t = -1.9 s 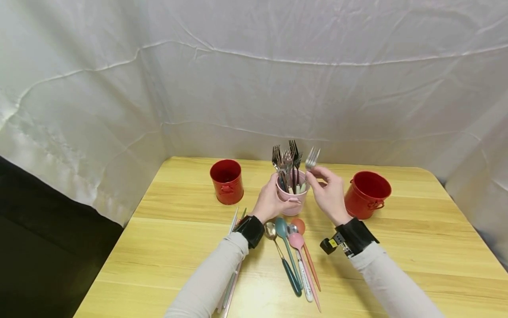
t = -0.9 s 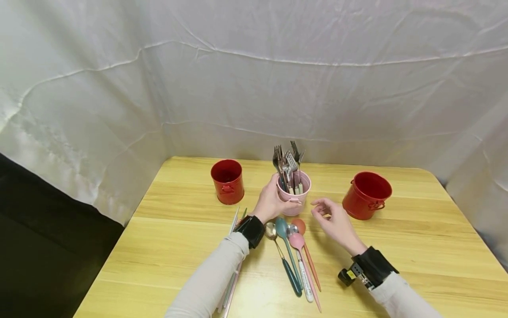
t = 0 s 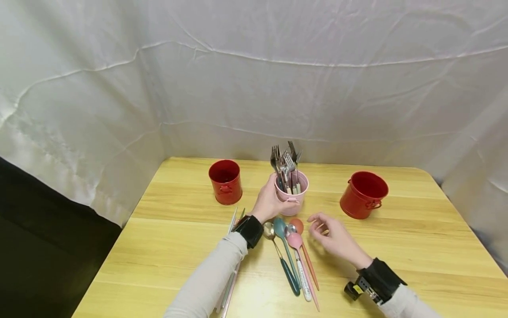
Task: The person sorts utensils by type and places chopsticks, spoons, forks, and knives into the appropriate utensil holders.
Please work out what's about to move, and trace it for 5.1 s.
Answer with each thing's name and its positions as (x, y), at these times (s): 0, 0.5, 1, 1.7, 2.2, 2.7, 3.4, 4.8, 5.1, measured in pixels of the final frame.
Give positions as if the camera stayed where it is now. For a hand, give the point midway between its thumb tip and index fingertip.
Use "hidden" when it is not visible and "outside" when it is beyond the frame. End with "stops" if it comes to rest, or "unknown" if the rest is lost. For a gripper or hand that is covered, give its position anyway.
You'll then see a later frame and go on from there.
small red bucket: (225, 182) (225, 182) (225, 182) (225, 182) (225, 182) (230, 182) (237, 182) stops
pale mint chopstick: (233, 222) (233, 222) (233, 222) (233, 222) (233, 222) (233, 222) (233, 222) (205, 250) (201, 236)
left hand: (291, 188) (283, 191) (265, 205) (221, 223) (212, 190) (216, 189) (224, 232) (210, 242) (205, 228)
right hand: (311, 226) (304, 227) (291, 225) (254, 199) (239, 187) (239, 182) stops

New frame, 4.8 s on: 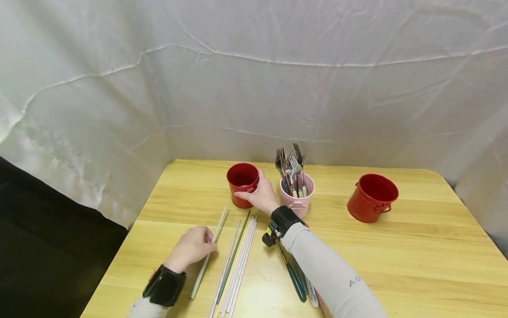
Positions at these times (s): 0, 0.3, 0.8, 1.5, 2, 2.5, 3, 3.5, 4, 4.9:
pale mint chopstick: (210, 254) (205, 239) (209, 188) (213, 144) (235, 157) (243, 160) (248, 160) stops
left hand: (215, 245) (209, 231) (210, 187) (219, 150) (238, 159) (240, 166) (238, 170) (229, 194) (234, 238) (232, 248)

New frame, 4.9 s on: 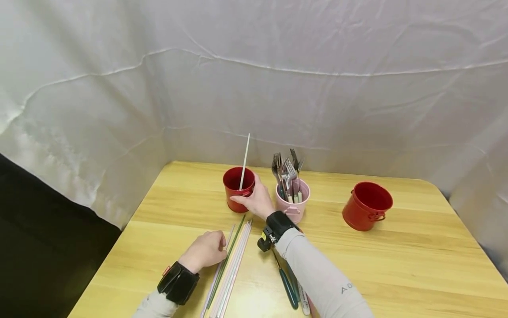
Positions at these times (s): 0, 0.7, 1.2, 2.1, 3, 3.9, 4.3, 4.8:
lavender chopstick: (219, 271) (214, 268) (209, 263) (204, 220) (214, 156) (233, 158) (244, 164) (244, 164)
left hand: (226, 251) (225, 251) (220, 244) (209, 202) (216, 145) (236, 154) (232, 168) (227, 199)

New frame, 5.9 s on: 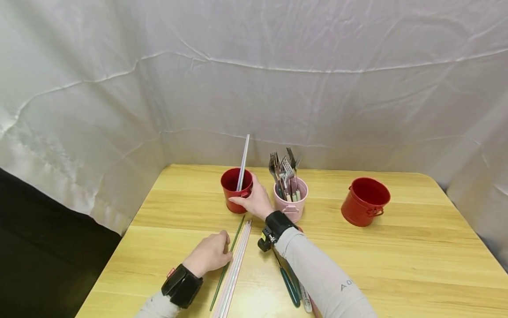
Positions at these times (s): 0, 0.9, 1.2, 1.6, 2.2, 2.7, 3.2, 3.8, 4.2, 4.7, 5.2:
dark green chopstick: (227, 263) (218, 255) (217, 255) (212, 257) (207, 246) (209, 210) (212, 172) (223, 153) (229, 157) (242, 164) (242, 164)
left hand: (232, 250) (225, 249) (222, 252) (219, 250) (212, 238) (211, 206) (213, 174) (225, 155) (231, 161) (233, 170) (229, 181)

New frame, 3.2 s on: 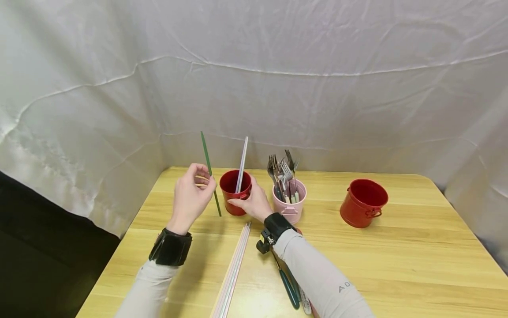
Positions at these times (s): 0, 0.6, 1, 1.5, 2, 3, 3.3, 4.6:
dark green chopstick: (211, 174) (222, 155) (228, 159) (241, 166) stops
left hand: (212, 176) (224, 157) (230, 162) (232, 172) (228, 183) (227, 233) (229, 249) (232, 257)

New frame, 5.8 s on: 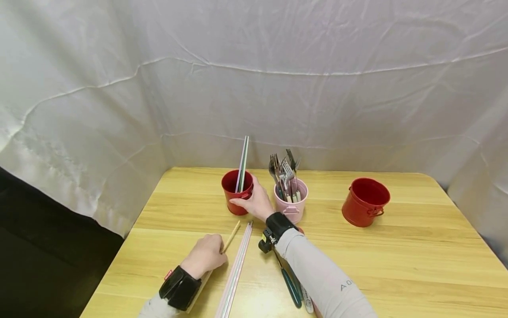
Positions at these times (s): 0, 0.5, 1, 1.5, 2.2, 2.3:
pale yellow chopstick: (213, 264) (211, 257) (208, 246) (213, 212) (215, 151) hidden
left hand: (222, 256) (218, 247) (214, 235) (216, 203) (217, 150) unknown

